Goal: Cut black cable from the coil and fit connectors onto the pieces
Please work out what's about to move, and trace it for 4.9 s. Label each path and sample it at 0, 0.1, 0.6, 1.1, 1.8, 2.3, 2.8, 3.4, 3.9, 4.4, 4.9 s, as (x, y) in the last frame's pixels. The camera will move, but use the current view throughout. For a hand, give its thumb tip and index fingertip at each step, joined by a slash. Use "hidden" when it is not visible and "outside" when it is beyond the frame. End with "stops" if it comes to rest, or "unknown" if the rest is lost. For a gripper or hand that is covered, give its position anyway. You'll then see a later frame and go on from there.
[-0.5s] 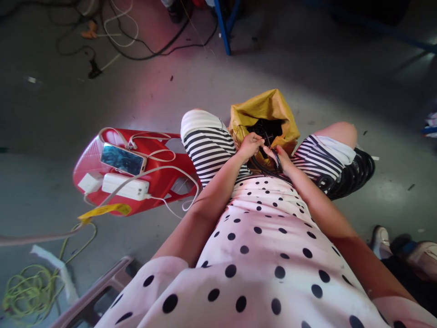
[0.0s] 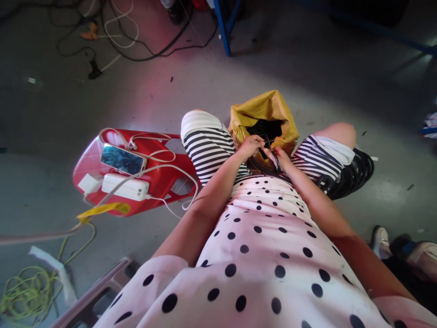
black-handled scissors: (272, 153) (272, 153) (271, 155) (282, 145) (322, 163) (298, 157) (276, 148) stops
black cable: (254, 161) (253, 161) (254, 162) (262, 162) (260, 150) (255, 156) (252, 163) stops
left hand: (265, 144)/(263, 142) (265, 143)/(263, 142) (262, 143)/(261, 143) (260, 131)/(256, 133) (223, 97)/(233, 108) (256, 106)/(252, 113) (259, 133)/(258, 134) (261, 139)/(266, 136) (262, 142)/(266, 140) (260, 143)/(264, 141) (262, 143)/(260, 146)
right hand: (258, 150)/(270, 154) (258, 151)/(271, 155) (256, 151)/(269, 154) (276, 131)/(276, 146) (334, 153)/(305, 159) (299, 142)/(284, 156) (263, 147)/(273, 148) (263, 146)/(272, 148) (263, 144)/(271, 148) stops

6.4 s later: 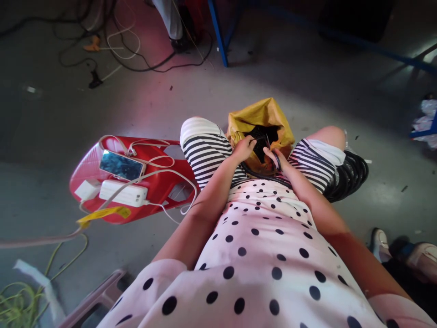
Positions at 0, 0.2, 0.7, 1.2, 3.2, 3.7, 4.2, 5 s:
left hand: (255, 141)/(256, 144) (257, 143)/(258, 146) (259, 145)/(260, 147) (259, 147)/(261, 148) (257, 147)/(257, 147) (260, 148)/(258, 148) (264, 149)/(258, 147) (252, 141)/(254, 140)
right hand: (260, 148)/(267, 155) (257, 151)/(267, 156) (257, 151)/(266, 156) (257, 151)/(268, 157) (254, 153)/(263, 158) (254, 155)/(264, 158) unknown

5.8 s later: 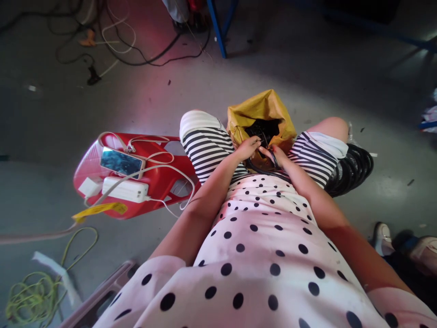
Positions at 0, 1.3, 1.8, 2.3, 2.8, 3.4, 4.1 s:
left hand: (261, 144)/(261, 144) (261, 136)/(259, 140) (255, 131)/(255, 134) (253, 129)/(251, 133) (259, 134)/(255, 134) (258, 139)/(260, 140) (260, 139)/(259, 141)

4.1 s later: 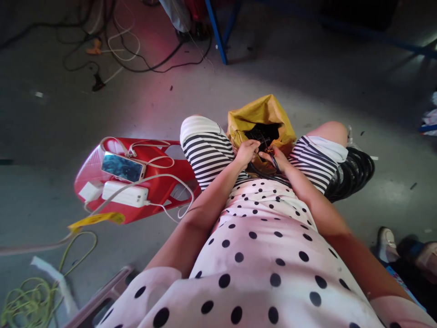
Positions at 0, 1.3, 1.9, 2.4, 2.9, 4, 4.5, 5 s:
black-handled scissors: (270, 154) (275, 148) (271, 153) (271, 153) (270, 153) (279, 146) (270, 154) (269, 152)
left hand: (260, 143)/(259, 145) (256, 140)/(255, 141) (259, 137)/(255, 140) (263, 142)/(260, 144) (264, 143)/(261, 145) (260, 134)/(255, 137) (259, 139)/(255, 137) unknown
right hand: (256, 154)/(266, 153) (262, 143)/(272, 150) (256, 151)/(265, 151) (255, 154)/(266, 152) (256, 153)/(268, 154) (264, 143)/(272, 144) (254, 157)/(265, 153) (255, 154)/(266, 150)

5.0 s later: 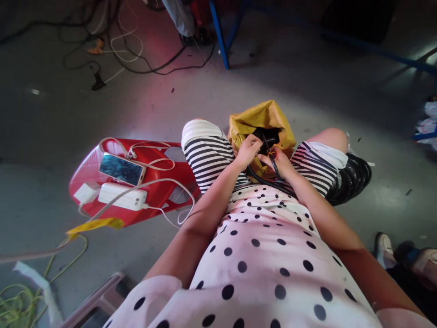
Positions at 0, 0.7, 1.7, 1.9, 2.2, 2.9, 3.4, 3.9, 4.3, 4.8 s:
black cable: (252, 169) (252, 168) (256, 169) (256, 169) (255, 170) (252, 170) (252, 169) (260, 153) (255, 167) (252, 168)

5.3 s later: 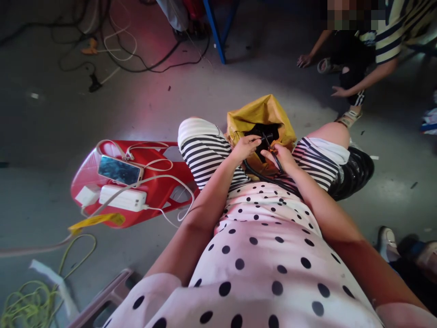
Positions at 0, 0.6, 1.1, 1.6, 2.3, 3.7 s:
black cable: (249, 167) (249, 166) (249, 165) (249, 166) (258, 149) hidden
left hand: (266, 140)/(263, 141) (262, 141)/(262, 142) (263, 141)/(262, 141) (265, 141)/(262, 141) (251, 120)/(249, 127) unknown
right hand: (256, 152)/(269, 154) (254, 149)/(267, 147) (254, 152)/(267, 144) (256, 154)/(267, 143) (261, 166)/(270, 157) (258, 151)/(270, 148)

